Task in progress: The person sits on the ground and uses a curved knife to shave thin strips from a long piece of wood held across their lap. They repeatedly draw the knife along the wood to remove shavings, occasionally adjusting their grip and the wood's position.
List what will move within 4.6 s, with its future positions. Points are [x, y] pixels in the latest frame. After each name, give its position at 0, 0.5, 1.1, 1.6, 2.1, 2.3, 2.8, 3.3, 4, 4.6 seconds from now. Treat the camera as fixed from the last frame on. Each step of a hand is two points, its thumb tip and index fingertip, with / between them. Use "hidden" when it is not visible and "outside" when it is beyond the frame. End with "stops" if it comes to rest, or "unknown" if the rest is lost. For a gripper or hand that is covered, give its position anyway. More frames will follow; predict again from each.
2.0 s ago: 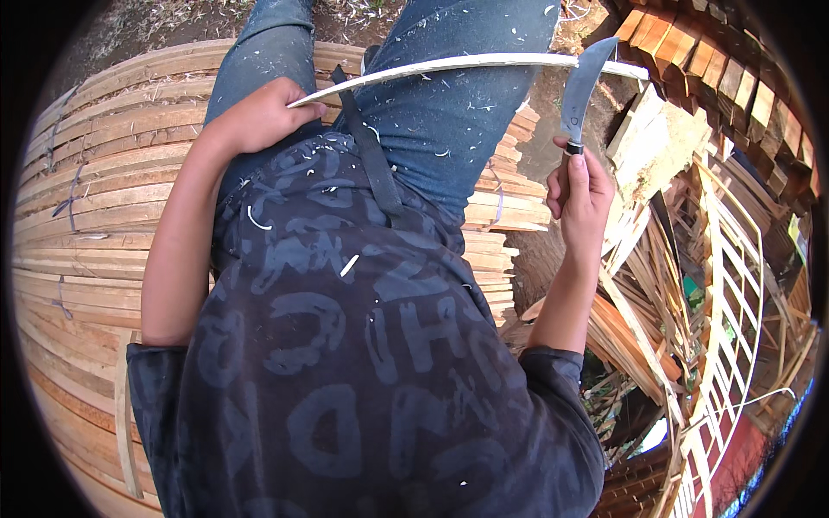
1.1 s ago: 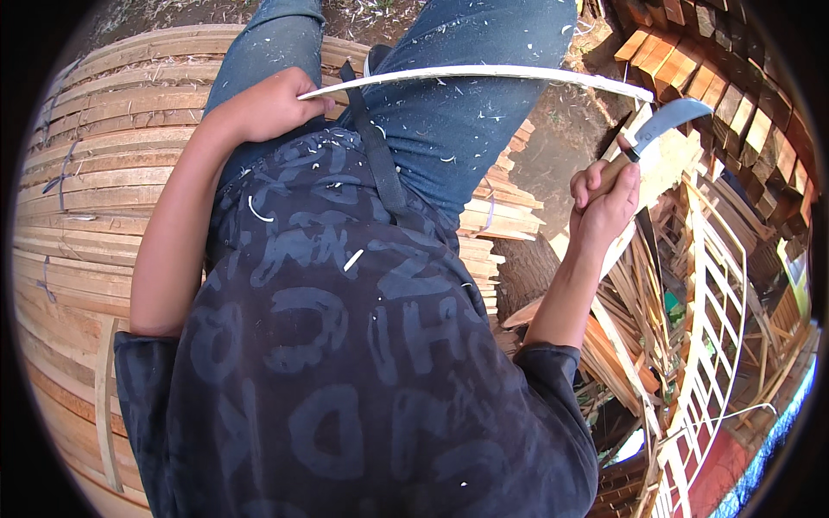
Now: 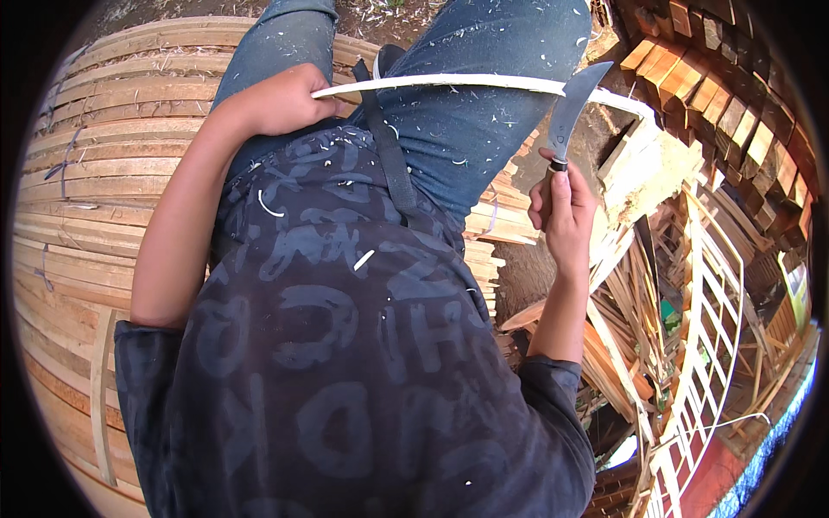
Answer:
curved knife: [562, 129] [556, 125] [543, 138] [562, 137] [500, 143] [490, 142] [573, 144] [542, 143] [528, 140] [626, 140]
right hand: [594, 171]/[575, 148] [581, 165]/[563, 148] [557, 182]/[539, 165] [575, 183]/[558, 161] [545, 177]/[530, 159] [560, 173]/[541, 155] [583, 180]/[561, 167] [568, 176]/[551, 168] [552, 178]/[527, 168] [595, 173]/[577, 153]

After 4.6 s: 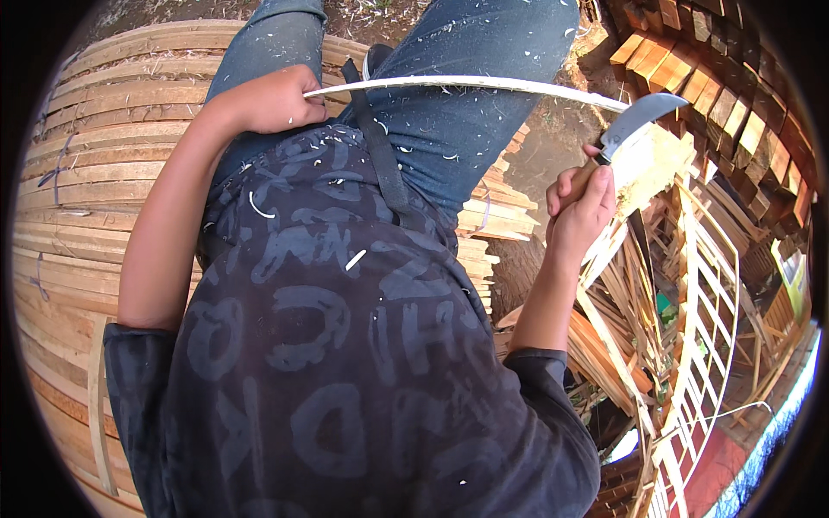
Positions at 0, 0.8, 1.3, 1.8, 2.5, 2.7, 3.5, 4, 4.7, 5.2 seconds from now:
curved knife: [619, 133] [581, 118] [546, 91] [504, 104] [513, 103] [607, 88] [543, 69] [639, 94] [618, 126] [558, 82]
long pale wood strip: [474, 82] [476, 80] [461, 53] [462, 81] [463, 86] [468, 88] [478, 51] [490, 61] [489, 40] [504, 45]
left hand: [324, 115]/[299, 116] [338, 107]/[306, 96] [340, 78]/[302, 72] [358, 127]/[311, 161] [351, 150]/[309, 181] [351, 150]/[310, 178] [344, 128]/[319, 148] [358, 122]/[330, 135] [352, 119]/[328, 141] [372, 96]/[342, 121]
right hand: [589, 166]/[570, 147] [559, 150]/[548, 132] [525, 123]/[532, 114] [502, 131]/[506, 140] [515, 117]/[535, 147] [593, 108]/[592, 132] [545, 91]/[553, 119] [631, 102]/[614, 125] [612, 141]/[597, 166] [553, 119]/[557, 129]

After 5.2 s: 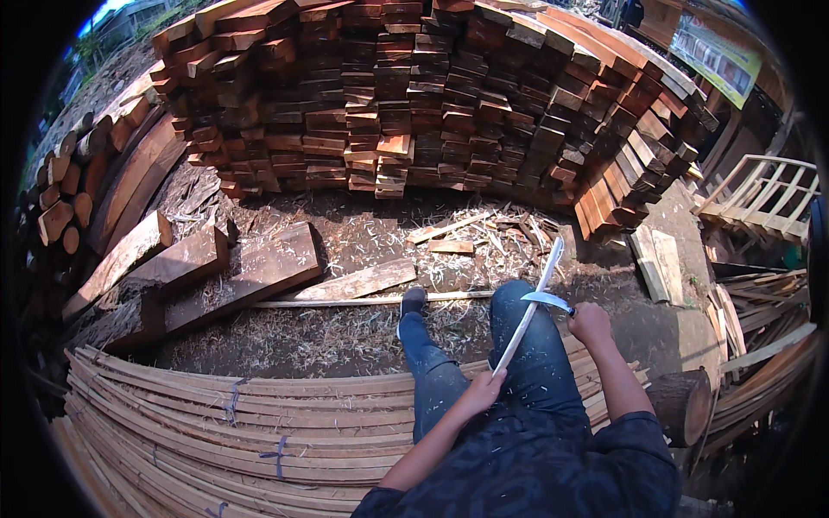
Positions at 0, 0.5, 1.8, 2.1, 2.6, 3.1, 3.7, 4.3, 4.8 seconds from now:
curved knife: [558, 302] [573, 264] [516, 279] [528, 261] [527, 303] [521, 279] [526, 282] [605, 244] [568, 226]
long pale wood strip: [528, 313] [518, 328] [495, 322] [498, 315] [506, 314] [500, 307] [517, 314] [516, 314] [522, 316]
left hand: [503, 370]/[497, 389] [488, 397]/[481, 415] [488, 381]/[486, 400] [487, 380]/[488, 396] [498, 378]/[497, 396] [501, 369]/[502, 387] [509, 374]/[507, 393] stops
right hand: [571, 316]/[577, 317] [582, 285]/[589, 287] [534, 287]/[538, 287] [541, 276]/[546, 278] [544, 310]/[548, 308] [541, 283]/[545, 280] [545, 291]/[550, 288] [604, 258]/[612, 264] [573, 247]/[581, 250]

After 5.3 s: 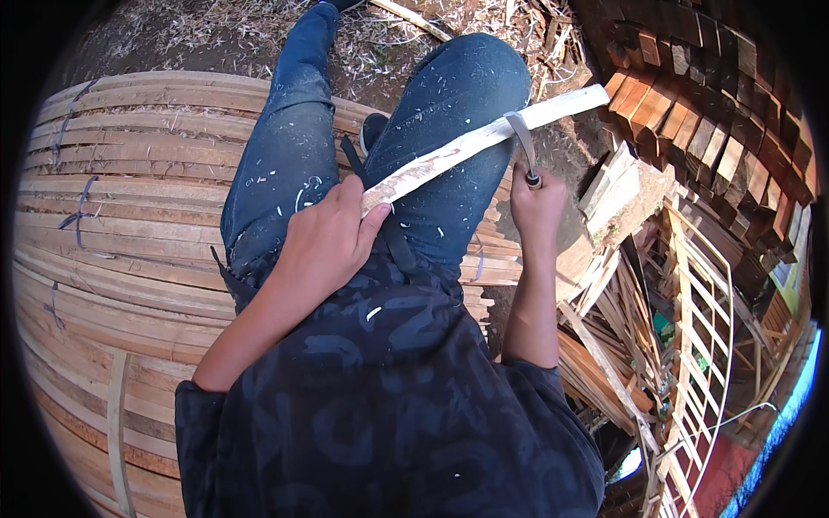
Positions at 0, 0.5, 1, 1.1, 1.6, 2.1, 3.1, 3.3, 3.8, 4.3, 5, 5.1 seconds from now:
curved knife: [528, 150] [503, 156] [530, 142] [540, 137] [570, 131] [562, 126] [572, 127] [541, 117] [543, 104] [557, 117] [563, 121] [544, 129]
long pale wood strip: [477, 140] [464, 145] [470, 142] [470, 144] [470, 148] [467, 143] [469, 147] [465, 127] stops
left hand: [382, 207]/[355, 205] [387, 204]/[360, 203] [390, 201]/[365, 210] stops
right hand: [523, 168]/[525, 183] [509, 179]/[514, 184] [540, 166]/[544, 161] [545, 163]/[548, 158] [568, 161]/[570, 160] [559, 155]/[562, 156] [568, 150]/[569, 152] [542, 146]/[545, 143] [546, 134]/[550, 138] [558, 142]/[542, 157] [566, 147]/[547, 167] [560, 151]/[543, 172]

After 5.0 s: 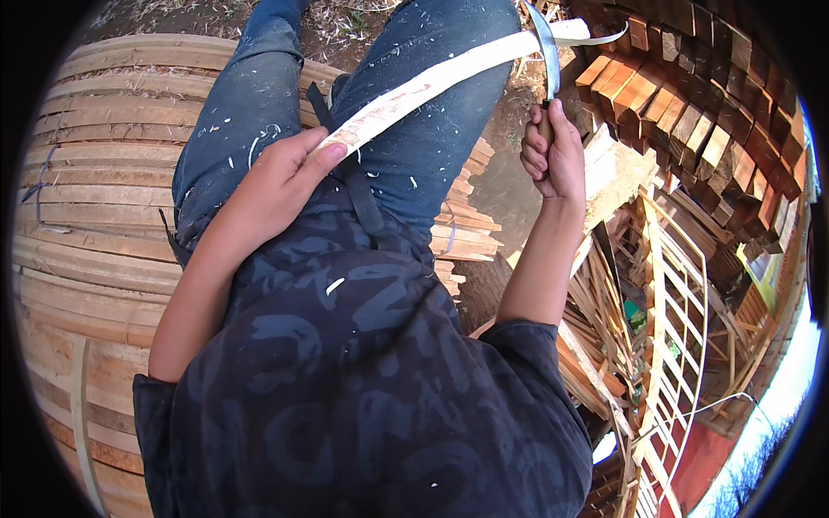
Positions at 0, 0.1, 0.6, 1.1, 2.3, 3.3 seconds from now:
curved knife: [552, 73] [531, 80] [551, 77] [611, 99] [537, 99] [547, 78]
right hand: [554, 100]/[533, 121] [548, 103]/[529, 125] [550, 104]/[531, 126] [589, 116]/[568, 131] [572, 116]/[555, 139] [555, 97]/[534, 119]

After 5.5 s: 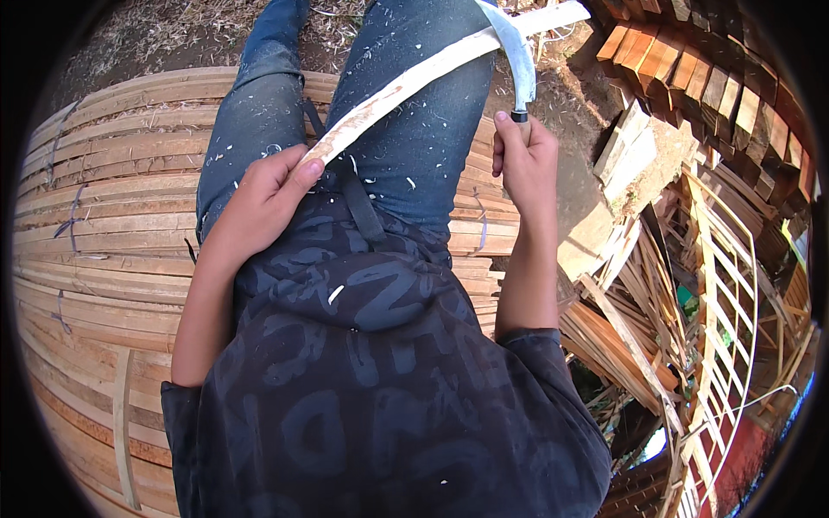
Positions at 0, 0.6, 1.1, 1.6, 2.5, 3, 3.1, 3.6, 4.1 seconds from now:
curved knife: [523, 80] [452, 115] [505, 82] [603, 86] [536, 55] [565, 33] [561, 42] [550, 35] [527, 44]
long pale wood strip: [435, 66] [425, 72] [413, 70] [398, 88] [417, 65] [393, 76] [394, 78] [399, 75] [388, 87]
left hand: [318, 160]/[308, 180] [335, 150]/[310, 162] [331, 150]/[304, 155] [313, 177]/[292, 191] [345, 147]/[320, 164] [321, 167]/[302, 181] [320, 163]/[301, 178] [314, 167]/[305, 185] [303, 189]/[285, 200]
right hand: [497, 114]/[498, 140] [448, 151]/[462, 154] [504, 110]/[518, 134] [596, 113]/[587, 135] [535, 72]/[552, 102] [567, 58]/[581, 95] [558, 63]/[570, 101] [543, 58]/[560, 89] [527, 63]/[557, 101]

